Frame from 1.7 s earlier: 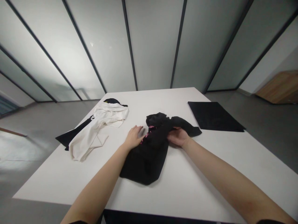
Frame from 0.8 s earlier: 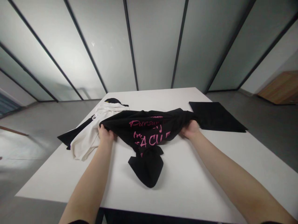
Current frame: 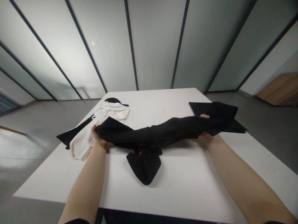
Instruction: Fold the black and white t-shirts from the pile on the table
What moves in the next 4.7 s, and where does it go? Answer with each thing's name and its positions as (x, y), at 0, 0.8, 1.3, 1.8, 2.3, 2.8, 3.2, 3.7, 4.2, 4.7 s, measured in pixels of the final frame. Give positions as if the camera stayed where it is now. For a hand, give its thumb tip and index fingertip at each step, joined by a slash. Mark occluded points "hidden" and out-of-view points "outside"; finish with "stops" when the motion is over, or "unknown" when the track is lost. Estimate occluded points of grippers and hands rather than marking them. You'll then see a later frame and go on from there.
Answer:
black t-shirt with pink lettering: (151, 138) (152, 133) (151, 134) (152, 128) (151, 125) (152, 119) (152, 123) (154, 119) (158, 157) (157, 157)
left hand: (96, 123)/(106, 121) (135, 128)/(133, 125) (139, 141)/(140, 137) (131, 127)/(132, 127) (142, 143)/(144, 131) (117, 119)/(119, 120) (119, 122)/(121, 121) (102, 113)/(112, 112) (67, 134)/(95, 141) (134, 128)/(133, 125)

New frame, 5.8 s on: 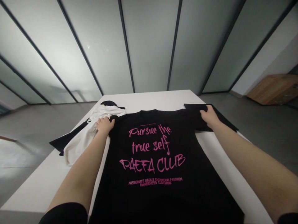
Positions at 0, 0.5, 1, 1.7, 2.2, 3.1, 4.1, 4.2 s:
right hand: (200, 111)/(202, 107) (184, 113)/(187, 108) (166, 119)/(171, 115) (158, 121)/(161, 116) (158, 129)/(162, 123) (175, 129)/(180, 124) (189, 130)/(186, 127) (186, 130)/(187, 129)

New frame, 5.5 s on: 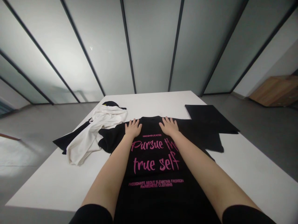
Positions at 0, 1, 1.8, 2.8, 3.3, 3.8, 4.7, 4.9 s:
black t-shirt with pink lettering: (156, 171) (156, 172) (155, 168) (154, 161) (155, 163) stops
left hand: (140, 125)/(138, 120) (121, 126)/(118, 125) (121, 122)/(120, 121) (133, 123)/(129, 120) (137, 126)/(134, 122) (149, 135)/(148, 136) (155, 171)/(148, 164) (153, 168)/(149, 166)
right hand: (160, 123)/(163, 118) (180, 121)/(182, 120) (179, 117)/(177, 117) (170, 117)/(171, 114) (155, 125)/(156, 122) (159, 132)/(157, 133) (162, 163)/(162, 160) (162, 161)/(163, 162)

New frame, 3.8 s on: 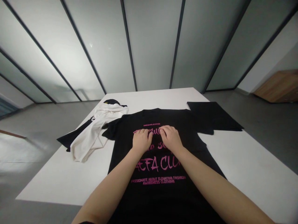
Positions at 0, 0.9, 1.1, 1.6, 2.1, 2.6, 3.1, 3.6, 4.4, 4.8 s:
left hand: (151, 133)/(150, 134) (158, 168)/(150, 162) (156, 165)/(152, 163) (156, 156)/(153, 157) (144, 124)/(138, 119) (137, 117)/(134, 114) (134, 121)/(132, 118) (136, 122)/(133, 118) (137, 124)/(133, 120) (137, 124)/(133, 120)
right hand: (161, 130)/(159, 131) (164, 160)/(164, 157) (165, 158)/(166, 159) (164, 152)/(166, 155) (160, 122)/(165, 116) (165, 114)/(169, 110) (169, 114)/(169, 112) (162, 123)/(161, 122) (172, 116)/(175, 112) (174, 115)/(175, 112)

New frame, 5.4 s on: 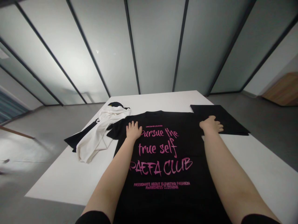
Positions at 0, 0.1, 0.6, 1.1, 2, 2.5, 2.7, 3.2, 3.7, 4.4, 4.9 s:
right hand: (202, 122)/(209, 119) (202, 121)/(207, 116) (185, 110)/(185, 109) (178, 127)/(178, 128) (170, 123)/(170, 123) (174, 117)/(175, 116) (182, 119)/(184, 117) (173, 117)/(178, 113) stops

